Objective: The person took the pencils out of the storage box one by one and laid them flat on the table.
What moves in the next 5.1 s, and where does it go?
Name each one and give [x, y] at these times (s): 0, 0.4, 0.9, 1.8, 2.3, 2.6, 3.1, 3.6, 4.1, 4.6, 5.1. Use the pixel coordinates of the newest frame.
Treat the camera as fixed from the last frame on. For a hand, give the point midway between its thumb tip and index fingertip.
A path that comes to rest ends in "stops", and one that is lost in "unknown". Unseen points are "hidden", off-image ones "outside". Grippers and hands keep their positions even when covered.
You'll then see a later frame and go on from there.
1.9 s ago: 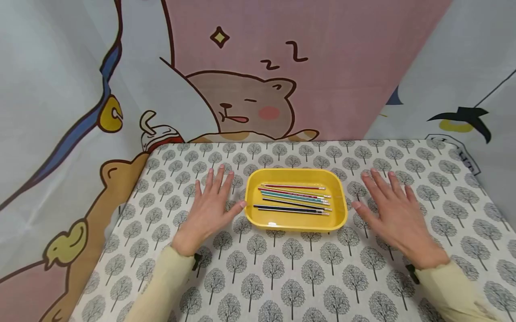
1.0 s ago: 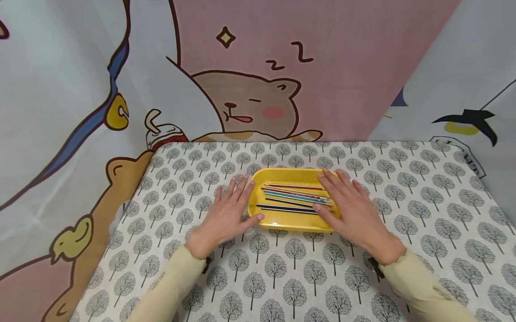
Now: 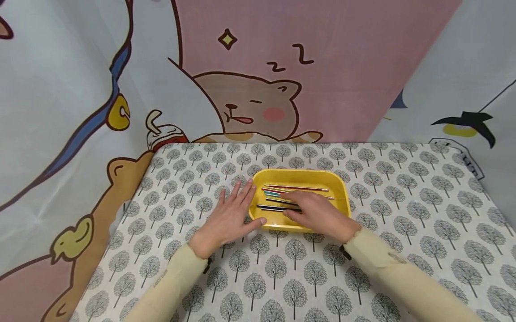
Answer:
dark blue pencil: [282, 208] [282, 208] [290, 209] [295, 210] [301, 204] [304, 198] [327, 194] [361, 194] [380, 195] [389, 196] [385, 198]
right hand: [287, 204] [287, 208] [290, 213] [291, 212] [296, 204] [303, 199] [327, 195] [361, 195] [381, 196] [388, 196] [381, 199]

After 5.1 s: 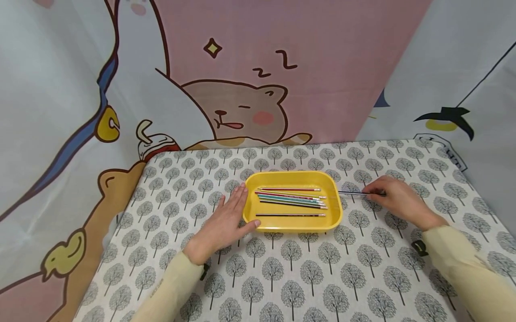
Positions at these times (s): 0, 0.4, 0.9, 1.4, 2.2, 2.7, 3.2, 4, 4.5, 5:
right hand: [371, 195] [371, 196] [369, 197] [369, 198] [363, 190] [339, 188] [301, 199] [287, 205] [284, 212] [286, 218]

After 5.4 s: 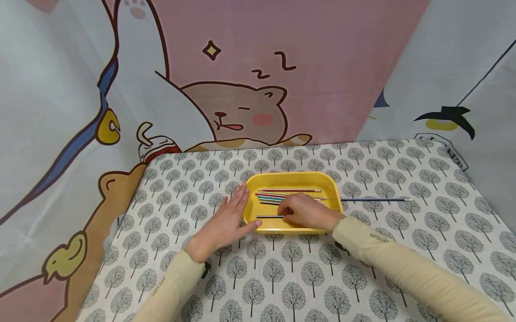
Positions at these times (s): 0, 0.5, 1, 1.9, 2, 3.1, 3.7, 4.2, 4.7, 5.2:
dark navy pencil: [286, 216] [290, 214] [292, 202] [296, 192] [298, 192] [347, 191] [369, 195] [379, 199] stops
right hand: [287, 219] [287, 216] [293, 205] [303, 195] [306, 195] [348, 194] [369, 196] [378, 201] [381, 203] [376, 205]

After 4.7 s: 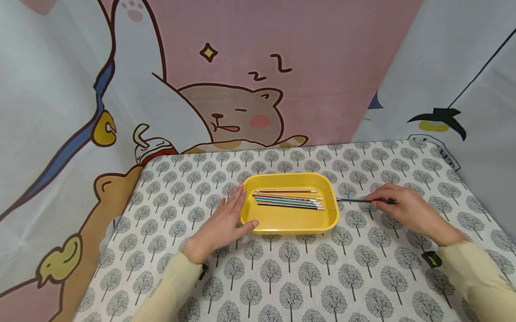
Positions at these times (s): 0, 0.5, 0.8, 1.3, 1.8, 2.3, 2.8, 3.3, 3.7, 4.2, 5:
right hand: [376, 203] [371, 205] [366, 206] [364, 206] [364, 207] [365, 207] [364, 208] [364, 208] [365, 209] [366, 201] [327, 195]

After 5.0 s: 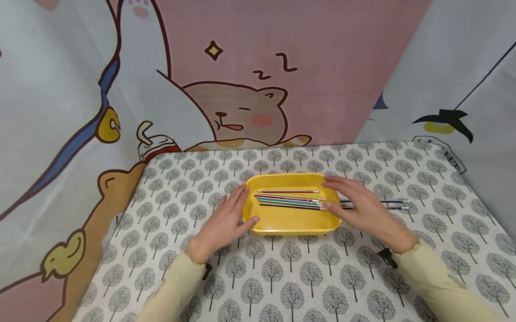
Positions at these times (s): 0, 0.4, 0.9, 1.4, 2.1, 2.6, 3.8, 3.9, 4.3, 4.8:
black pencil: [293, 207] [293, 207] [293, 207] [293, 207] [293, 207] [294, 210] [294, 206] [295, 204] [296, 199] [300, 195]
right hand: [330, 195] [307, 198] [291, 203] [289, 206] [289, 211] [289, 212] [292, 209] [293, 207] [296, 201] [306, 197]

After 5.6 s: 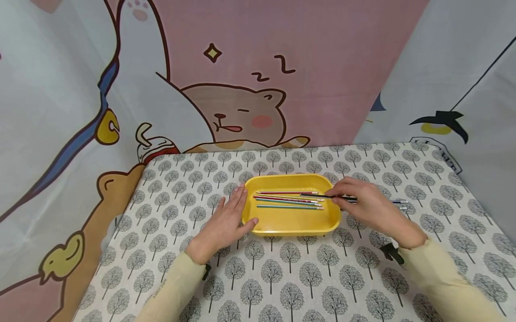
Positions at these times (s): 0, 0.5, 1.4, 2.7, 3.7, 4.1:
black pencil: [335, 197] [354, 199] [375, 204] [373, 212] stops
right hand: [336, 199] [355, 202] [377, 207] [372, 215] stops

